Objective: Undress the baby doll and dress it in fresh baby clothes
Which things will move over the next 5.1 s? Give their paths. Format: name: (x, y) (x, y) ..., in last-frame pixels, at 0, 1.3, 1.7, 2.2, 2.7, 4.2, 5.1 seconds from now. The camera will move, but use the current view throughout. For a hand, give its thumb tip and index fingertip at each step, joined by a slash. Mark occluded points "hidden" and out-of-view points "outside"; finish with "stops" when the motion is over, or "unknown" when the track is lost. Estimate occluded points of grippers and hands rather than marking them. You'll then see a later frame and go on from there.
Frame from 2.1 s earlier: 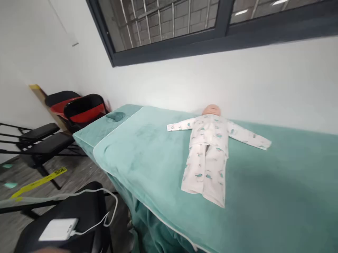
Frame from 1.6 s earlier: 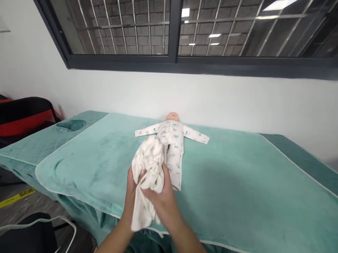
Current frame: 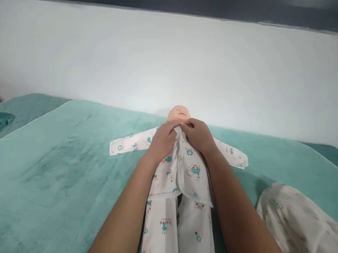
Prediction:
left hand: (173, 131)/(185, 125) (174, 146)/(186, 142) (174, 145)/(186, 143) (174, 145)/(186, 142) (180, 146)/(187, 142) (185, 165)/(188, 158) (178, 158)/(182, 158)
right hand: (184, 127)/(187, 132) (190, 144)/(191, 150) (189, 145)/(187, 148) (189, 143)/(188, 146) (192, 141)/(191, 144) (190, 166)/(192, 170) (198, 152)/(201, 155)

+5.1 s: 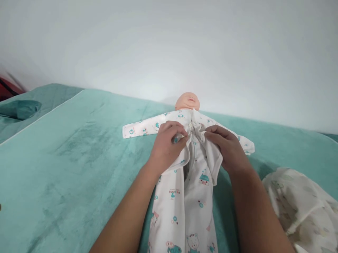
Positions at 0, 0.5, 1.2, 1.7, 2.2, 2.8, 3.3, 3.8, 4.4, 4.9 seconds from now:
baby doll with white cloth body: (187, 135) (187, 135) (184, 138) (185, 136) (199, 137) (197, 136) (195, 135) (194, 137) (188, 138) (187, 136)
white baby shirt with teal prints: (186, 139) (220, 146) (159, 145) (159, 147) (165, 146) (160, 145) (160, 148) (221, 164) stops
left hand: (185, 139)/(189, 139) (135, 129)/(136, 124) (157, 127)/(163, 115) (157, 124)/(158, 115) (152, 123)/(156, 110) (151, 118)/(143, 103) (137, 127)/(132, 116) (220, 133)/(222, 133) (219, 135)/(216, 128) (218, 136)/(216, 132)

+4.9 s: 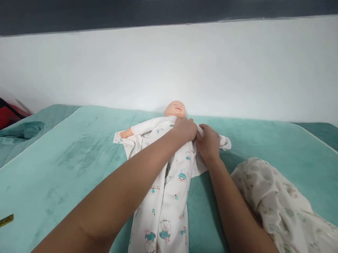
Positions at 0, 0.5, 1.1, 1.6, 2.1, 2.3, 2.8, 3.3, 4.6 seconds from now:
baby doll with white cloth body: (171, 138) (170, 139) (161, 138) (159, 138) (164, 141) stops
white baby shirt with teal prints: (199, 160) (199, 159) (193, 155) (194, 151) (191, 160) stops
white baby pants with teal prints: (164, 195) (164, 195) (164, 195) (164, 195) (164, 195) (164, 195) (157, 192) (154, 199) (154, 212)
left hand: (192, 135)/(192, 132) (193, 134)/(195, 130) (177, 127)/(182, 123) (177, 126)/(180, 122) (175, 130)/(175, 126) (154, 133)/(152, 126) (154, 137)/(149, 137) (153, 141)/(143, 149) (137, 186)/(126, 187)
right hand: (200, 134)/(199, 128) (206, 135)/(202, 128) (214, 136)/(215, 130) (214, 135)/(215, 130) unknown

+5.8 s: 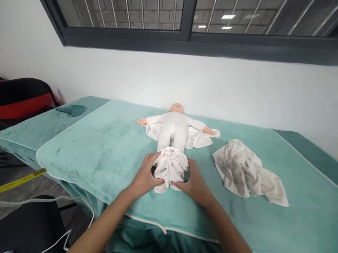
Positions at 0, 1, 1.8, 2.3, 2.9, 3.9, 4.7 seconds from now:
white baby pants with teal prints: (171, 167) (177, 186) outside (208, 248) (189, 166) (161, 141) (137, 121)
left hand: (160, 180)/(162, 154) (155, 192)/(161, 177) (166, 204)/(177, 185) (206, 181)/(179, 153) (170, 103)/(157, 106) (159, 128)/(156, 124) (166, 125)/(172, 131)
right hand: (175, 183)/(182, 160) (209, 183)/(201, 170) (222, 203)/(223, 172) (250, 208)/(251, 176) (229, 118)/(244, 120) (173, 103)/(176, 98) (176, 111)/(174, 116)

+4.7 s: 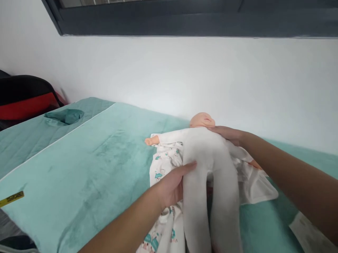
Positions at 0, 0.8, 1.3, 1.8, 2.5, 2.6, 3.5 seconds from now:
baby doll with white cloth body: (207, 151) (140, 118) (136, 120) (133, 122) stops
white baby shirt with teal prints: (248, 179) (248, 179) (248, 179) (248, 179) (206, 172) (209, 182) hidden
white baby pants with teal prints: (165, 197) (165, 197) (165, 197) (165, 197) (161, 227) (159, 249) hidden
right hand: (206, 129)/(199, 134) (156, 112)/(153, 105) (149, 116)/(149, 109) (167, 117)/(165, 120) (199, 159)/(197, 157) (197, 176)/(194, 172) unknown

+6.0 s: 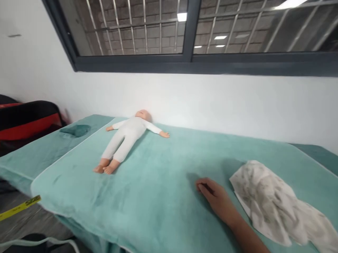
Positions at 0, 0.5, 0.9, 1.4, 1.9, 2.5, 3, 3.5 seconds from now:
cream baby clothes with faint prints: (275, 204) (293, 202) (304, 203) (299, 193) (315, 209) (327, 170) (233, 110) (278, 147)
right hand: (200, 185)/(196, 187) (256, 202)/(256, 191) (272, 208)/(273, 195) (290, 206)/(294, 197) (318, 187)/(317, 191) (330, 86)/(330, 85) (281, 48)/(276, 51) (292, 51)/(287, 51)

